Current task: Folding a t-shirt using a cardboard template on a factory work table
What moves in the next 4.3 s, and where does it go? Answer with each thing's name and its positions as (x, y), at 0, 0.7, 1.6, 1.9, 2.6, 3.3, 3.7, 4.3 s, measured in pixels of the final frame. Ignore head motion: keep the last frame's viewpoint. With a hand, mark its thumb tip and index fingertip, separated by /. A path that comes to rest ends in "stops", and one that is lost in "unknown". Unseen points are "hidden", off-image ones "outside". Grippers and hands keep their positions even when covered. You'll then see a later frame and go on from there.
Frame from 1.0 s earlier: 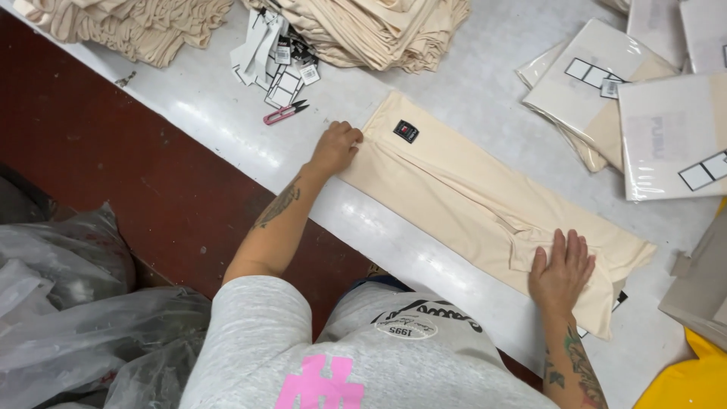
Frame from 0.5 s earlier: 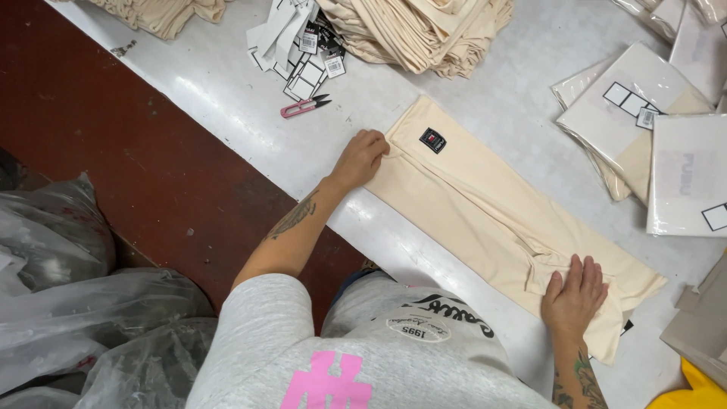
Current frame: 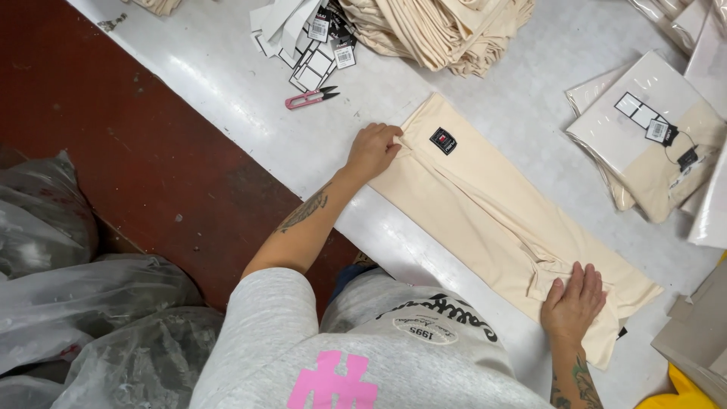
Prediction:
left hand: (397, 144)/(401, 137) (441, 136)/(442, 132) (448, 136)/(457, 128) (447, 138)/(455, 134) (433, 182)/(434, 182) (427, 184)/(433, 180) (429, 186)/(439, 173) (442, 181)/(445, 171)
right hand: (560, 281)/(578, 263) (469, 163)/(467, 138) (464, 142)/(469, 128) (466, 142)/(473, 126) (454, 184)/(454, 185) (457, 203)/(448, 190) (455, 198)/(452, 181) (459, 173)/(461, 173)

